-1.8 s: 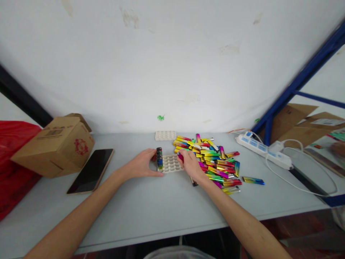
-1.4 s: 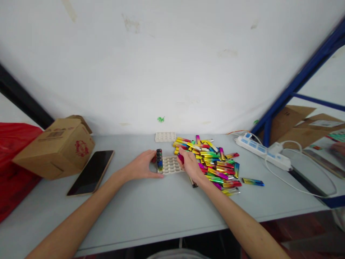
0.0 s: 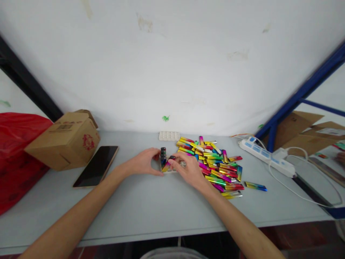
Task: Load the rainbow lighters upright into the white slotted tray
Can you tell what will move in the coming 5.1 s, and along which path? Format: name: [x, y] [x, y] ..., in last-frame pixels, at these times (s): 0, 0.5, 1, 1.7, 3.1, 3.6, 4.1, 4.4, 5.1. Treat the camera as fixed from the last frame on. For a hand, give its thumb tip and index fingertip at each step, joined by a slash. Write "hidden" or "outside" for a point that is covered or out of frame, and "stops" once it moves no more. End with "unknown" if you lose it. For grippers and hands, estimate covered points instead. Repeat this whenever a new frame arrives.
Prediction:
magenta and gold lighter: [168, 165] [164, 164] [163, 166] stops
green and gold lighter: hidden hidden hidden [192, 152] [185, 157] [184, 157] [184, 153] [179, 154] [170, 154]
right hand: [167, 160]/[169, 163] [159, 169]/[164, 165] [192, 151]/[190, 150] [191, 153]/[189, 151] [181, 147]/[186, 162] [181, 146]/[185, 162] [184, 142]/[177, 156] [177, 149]/[174, 152] [171, 154]/[169, 153]

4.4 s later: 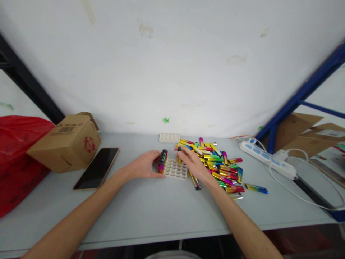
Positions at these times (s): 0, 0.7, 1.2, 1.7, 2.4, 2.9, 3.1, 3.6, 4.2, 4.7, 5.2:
green and gold lighter: [180, 156] [170, 156] stops
pink-red and gold lighter: hidden hidden [183, 158] [185, 158] [188, 152] [187, 157] [187, 157] [185, 158] [183, 155] [177, 162] [171, 160]
right hand: [177, 151]/[174, 154] [171, 156]/[170, 155] [185, 152]/[183, 153] [186, 160]/[186, 159] [184, 145]/[184, 150] [177, 152]/[185, 164] [178, 153]/[184, 162] [175, 153]/[183, 164] [176, 153]/[176, 155] [173, 155]/[176, 163] [168, 160]/[171, 161]

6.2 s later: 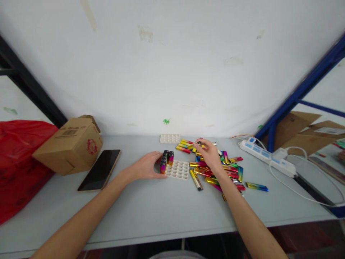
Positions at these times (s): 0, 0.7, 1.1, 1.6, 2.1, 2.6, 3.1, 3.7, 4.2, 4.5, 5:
silver and gold lighter: [194, 145] [186, 158] [186, 158] [186, 158] [178, 160] [171, 162] stops
silver and gold lighter: [196, 181] [196, 181] [196, 181] [196, 181] [196, 181] [196, 181] [196, 181] [197, 165] [182, 145] [181, 158] [182, 159]
right hand: [194, 143]/[195, 144] [178, 156]/[189, 164] [178, 157]/[188, 164] [180, 158]/[187, 163] [176, 158]/[176, 163] [171, 163]/[174, 166] [194, 165]/[195, 168] [199, 165]/[199, 159] [182, 137]/[181, 141] [180, 143]/[184, 163] [180, 148]/[184, 165]

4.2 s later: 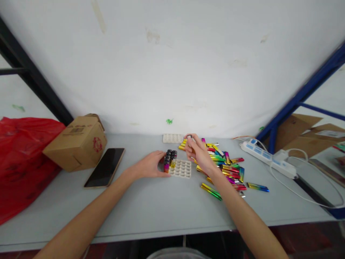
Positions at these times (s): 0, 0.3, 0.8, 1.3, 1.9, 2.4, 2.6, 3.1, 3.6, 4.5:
silver and gold lighter: [190, 145] [187, 157] [187, 158] [188, 158] [182, 156] [176, 165] stops
green and gold lighter: [211, 191] [211, 191] [211, 191] [211, 191] [211, 191] [211, 191] [211, 191] [211, 191] [209, 178] [187, 157]
right hand: [187, 137]/[185, 140] [184, 143]/[188, 162] [184, 148]/[187, 164] [183, 151]/[188, 163] [178, 154]/[178, 157] [171, 166]/[176, 168] [170, 168]/[176, 168] [208, 180]/[209, 181] [212, 181]/[209, 177] [178, 153]/[186, 164]

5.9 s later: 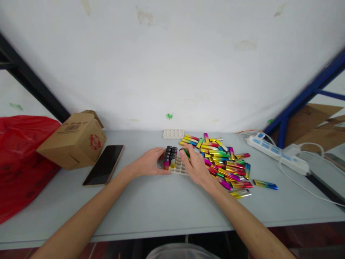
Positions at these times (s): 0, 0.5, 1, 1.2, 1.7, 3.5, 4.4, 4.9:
green and gold lighter: [187, 153] [176, 167] [174, 166] [173, 165] [172, 165] [173, 167] [171, 166] [171, 166]
red and gold lighter: hidden [187, 146] [187, 146] [187, 146] [187, 145] hidden [190, 154] [183, 157]
right hand: [180, 152]/[179, 153] [173, 164]/[174, 162] [172, 168]/[173, 164] [171, 166]/[180, 169] [187, 147]/[185, 139] unknown

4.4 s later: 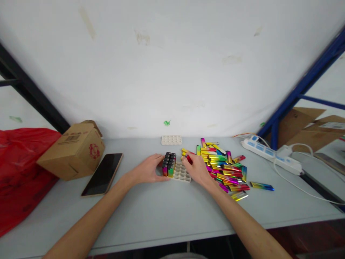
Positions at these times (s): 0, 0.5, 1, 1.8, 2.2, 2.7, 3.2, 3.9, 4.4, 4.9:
red and gold lighter: [189, 159] [182, 163] [180, 159] stops
silver and gold lighter: hidden hidden hidden [188, 153] [189, 157] [193, 149] [193, 151] [193, 157] stops
right hand: [181, 158]/[186, 165] [178, 157]/[181, 163] [176, 157]/[181, 162] [188, 154]/[186, 154] [190, 159]/[190, 158] [190, 149]/[192, 151] [189, 145]/[187, 150] [185, 154]/[191, 163] [185, 154]/[190, 163] [181, 154]/[190, 164]

